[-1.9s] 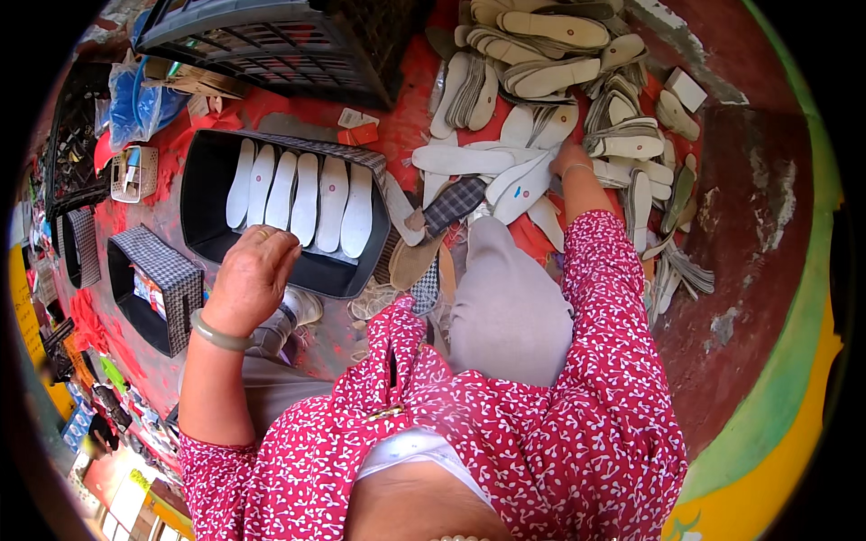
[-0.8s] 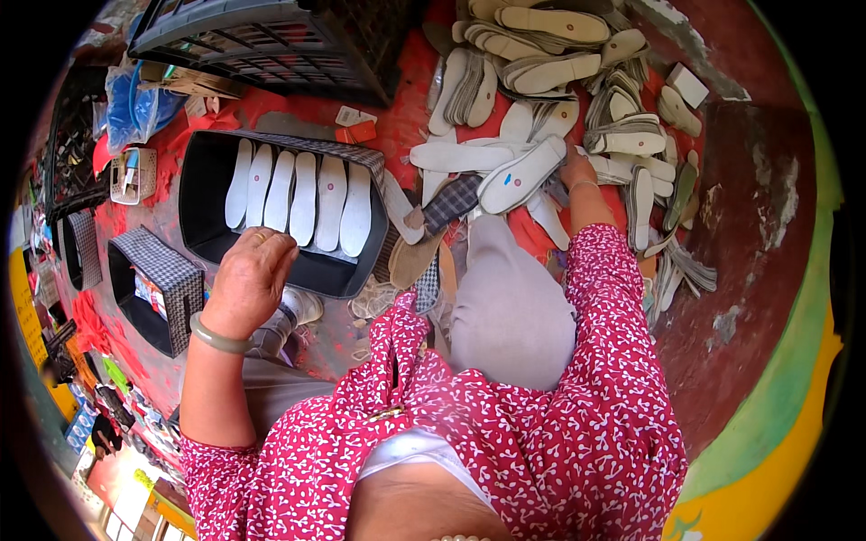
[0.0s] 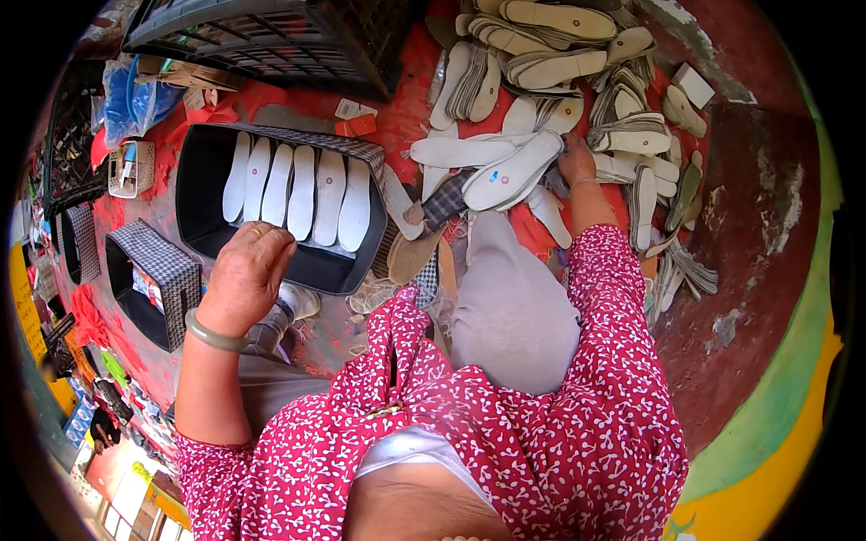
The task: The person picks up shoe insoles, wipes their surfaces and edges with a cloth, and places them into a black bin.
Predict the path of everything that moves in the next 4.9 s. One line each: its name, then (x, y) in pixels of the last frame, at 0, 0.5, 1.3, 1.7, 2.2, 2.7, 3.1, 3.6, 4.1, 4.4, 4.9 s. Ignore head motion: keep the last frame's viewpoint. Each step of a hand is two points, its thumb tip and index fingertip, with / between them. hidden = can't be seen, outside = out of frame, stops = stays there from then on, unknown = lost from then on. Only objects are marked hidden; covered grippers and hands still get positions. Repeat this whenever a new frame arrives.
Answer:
white insole stack with red sticker: (514, 170) (503, 168) (495, 160) (495, 160) (495, 160) (491, 155) (500, 140) (317, 437) (169, 341) (171, 321) (172, 341)
grey wiping cloth: (556, 180) (562, 169) (562, 157) (576, 165) (535, 204) (506, 177) (521, 173) (554, 297) (295, 247) (286, 225) (259, 304)
left hand: (286, 249)/(288, 239) (286, 250)/(286, 241) (286, 249)/(287, 240) (286, 250)/(287, 240) (285, 260)/(283, 254) (273, 267)/(272, 259) (283, 266)/(278, 262) (266, 237)/(306, 208) (174, 250)/(190, 233) (187, 238)/(199, 216) (210, 238)/(224, 217)
right hand: (565, 154)/(563, 135) (568, 145)/(569, 134) (569, 132)/(575, 136) (603, 153)/(598, 158) (532, 179)/(533, 179) (507, 157)/(513, 162) (518, 139)/(519, 138) (494, 206)/(471, 163) (253, 177)/(253, 194) (263, 159)/(247, 160) (273, 289)/(237, 289)

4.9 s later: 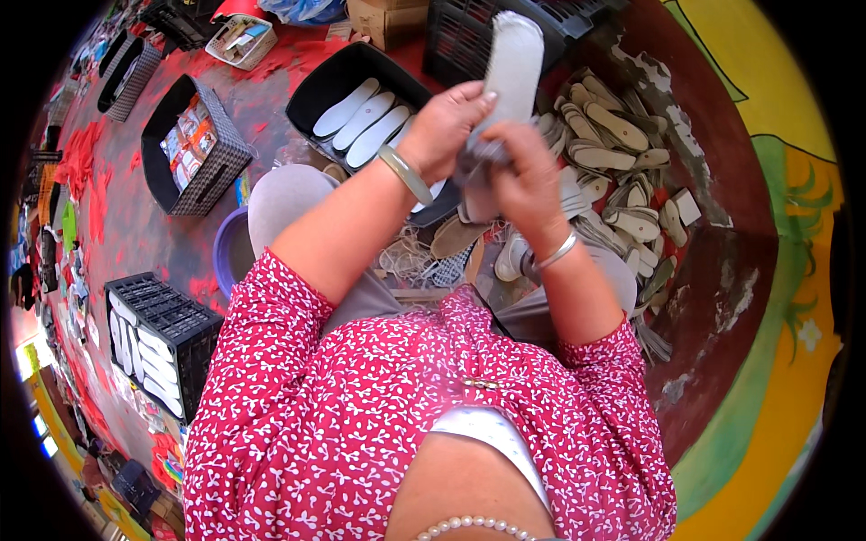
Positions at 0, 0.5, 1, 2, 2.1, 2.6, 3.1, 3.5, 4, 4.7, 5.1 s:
white insole stack with red sticker: (503, 108) (511, 126) (416, 71) (482, 85) (505, 92) (448, 80) (495, 108) (502, 129) (500, 141) (499, 130) (486, 131)
grey wiping cloth: (482, 166) (567, 91) (492, 200) (483, 138) (497, 148) (448, 162) (562, 120) (542, 137) (541, 148) (570, 123) (507, 76)
left hand: (495, 98)/(514, 97) (504, 98)/(524, 100) (397, 52)/(417, 42) (472, 72)/(485, 58) (488, 88)/(500, 70) (437, 49)/(448, 43) (493, 89)/(499, 76) (500, 116)/(500, 82) (505, 130)/(506, 89) (500, 105)/(517, 127) (488, 101)/(498, 109)
right hand: (503, 163)/(492, 140) (568, 91)/(579, 65) (522, 188)/(498, 180) (510, 158)/(496, 138) (529, 141)/(518, 121) (485, 171)/(465, 156) (585, 96)/(575, 91) (541, 87)/(547, 65) (542, 93)/(543, 78) (604, 81)/(589, 75) (520, 92)/(515, 69)

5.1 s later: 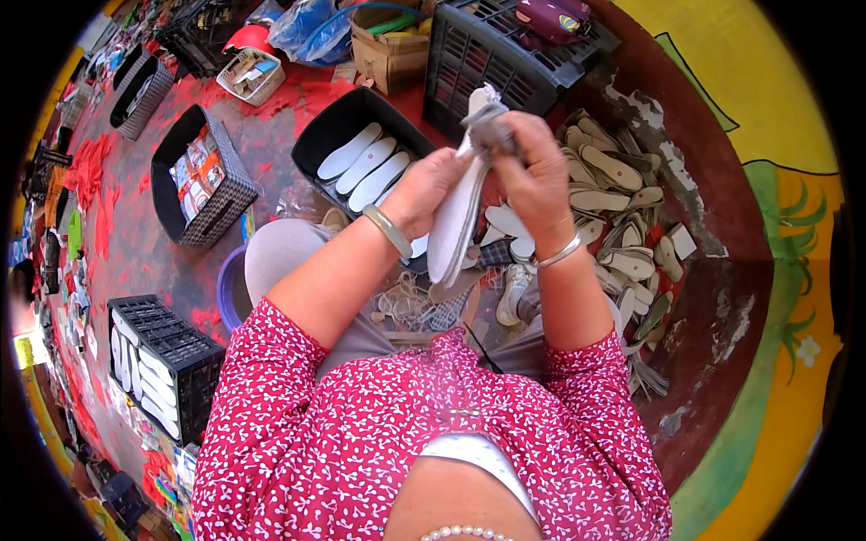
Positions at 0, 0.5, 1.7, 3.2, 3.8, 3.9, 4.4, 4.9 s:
white insole stack with red sticker: (463, 192) (473, 179) (408, 126) (486, 120) (493, 102) (479, 103) (459, 126) (520, 159)
grey wiping cloth: (489, 133) (525, 124) (475, 330) (602, 166) (526, 213) (506, 213) (540, 167) (562, 165)
left hand: (472, 156)/(483, 163) (470, 139)/(476, 144) (380, 100)/(394, 100) (458, 136)/(463, 120) (462, 123)/(419, 102) (444, 110)/(436, 107) (490, 159)/(461, 97) (515, 212)/(521, 141)
right hand: (501, 148)/(496, 125) (548, 128)/(536, 98) (483, 279)/(457, 286) (597, 170)/(594, 138) (538, 154)/(535, 143) (516, 163)/(517, 147) (554, 166)/(555, 133) (567, 166)/(565, 144)

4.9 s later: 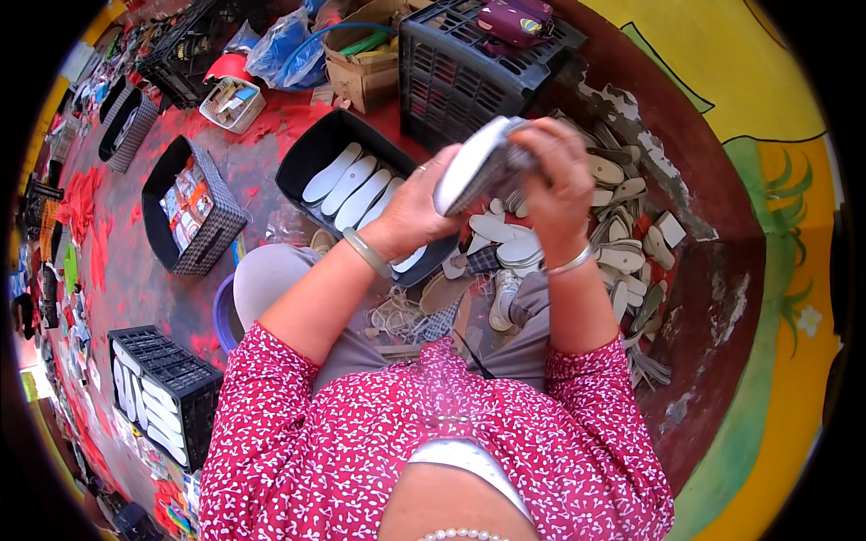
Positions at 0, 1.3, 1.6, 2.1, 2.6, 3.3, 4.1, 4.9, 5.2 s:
white insole stack with red sticker: (474, 165) (440, 187) (450, 201) (450, 215) (443, 193) (430, 170) (451, 145) (349, 192) (374, 197)
grey wiping cloth: (511, 165) (528, 194) (505, 197) (497, 211) (508, 206) (486, 221) (499, 209) (497, 261) (498, 263)
left hand: (474, 219)/(474, 146) (445, 179)/(455, 152) (461, 197)/(467, 168) (463, 210)/(475, 196) (440, 169)/(447, 160) (426, 148)/(431, 138) (423, 130)/(430, 120) (338, 180)/(338, 182) (370, 186)/(368, 186)
right hand: (519, 166)/(511, 143) (525, 140)/(522, 126) (507, 142)/(508, 120) (495, 153)/(498, 133) (499, 142)/(492, 138) (465, 170)/(454, 174) (488, 153)/(481, 150) (500, 218)/(490, 210) (493, 211)/(484, 206)

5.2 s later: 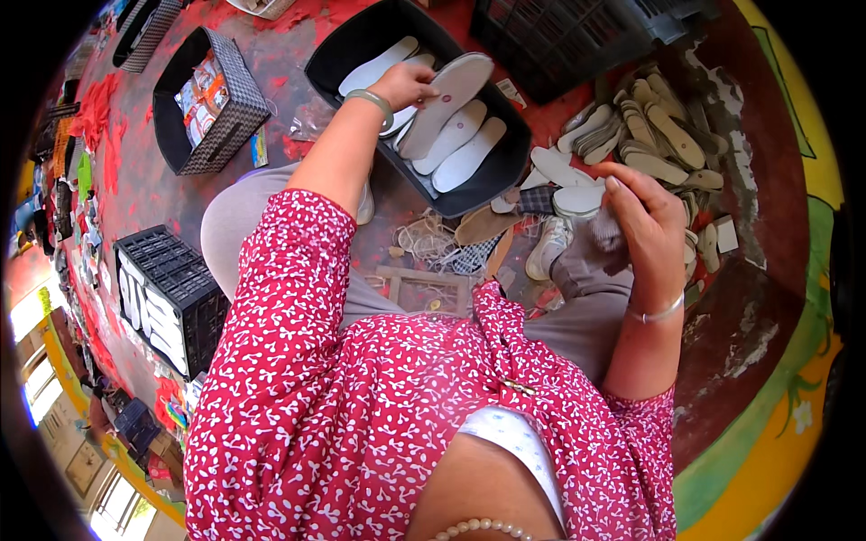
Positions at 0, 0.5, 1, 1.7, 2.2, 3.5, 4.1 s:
white insole stack with red sticker: (441, 104) (553, 72) (518, 113) (467, 161) (463, 147) (459, 142) (442, 115)
grey wiping cloth: (598, 246) (599, 222) (549, 205) (505, 193) (476, 179) hidden (669, 203)
left hand: (439, 91)/(436, 90) (501, 64)/(514, 55) (518, 129)/(507, 125) (464, 166)/(464, 161) (425, 175)/(424, 173) (440, 165)/(437, 161) (454, 133)/(443, 130)
right hand: (612, 182)/(600, 168) (592, 162)/(580, 145) (504, 158)/(519, 155) (491, 150)/(491, 154) (471, 150)/(476, 156) (475, 139)/(476, 130) (647, 181)/(641, 177)

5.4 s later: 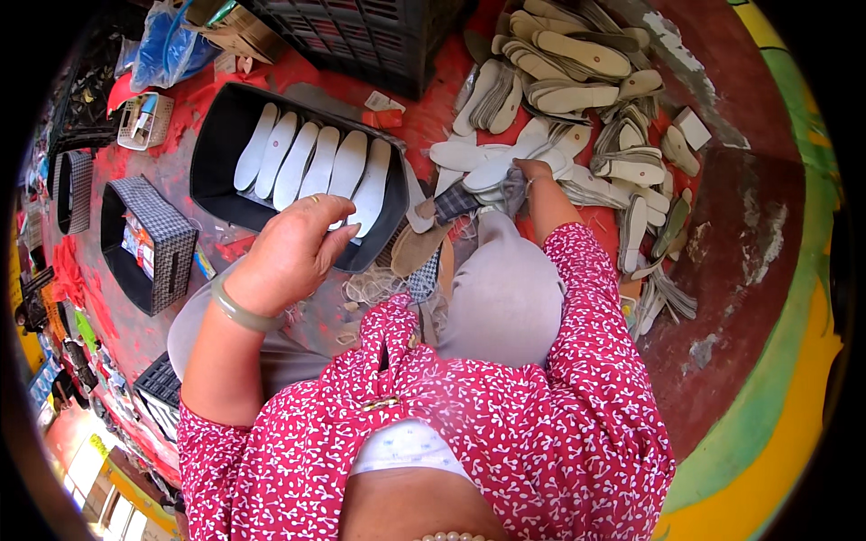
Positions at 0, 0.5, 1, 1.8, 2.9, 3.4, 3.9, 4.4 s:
plain white insole stack: (506, 162) (538, 130) (365, 204) (330, 207) (338, 211) (335, 212) (345, 205) (343, 211)
grey wiping cloth: (510, 191) (550, 185) (520, 191) (386, 228) (385, 222) (396, 208) (386, 205) (394, 213)
left hand: (349, 232)/(350, 210) (355, 227)/(353, 209) (321, 184)/(310, 112) (280, 167)/(327, 123) (302, 174)/(307, 90) (279, 186)/(301, 96) (318, 166)/(305, 92) (320, 177)/(314, 98)
right hand: (511, 160)/(512, 168) (547, 147)/(544, 145) (412, 169)/(381, 155) (351, 124)/(344, 132) (353, 112)/(336, 120) (367, 105)/(345, 106) (362, 117)/(349, 128) (366, 95)/(353, 115)

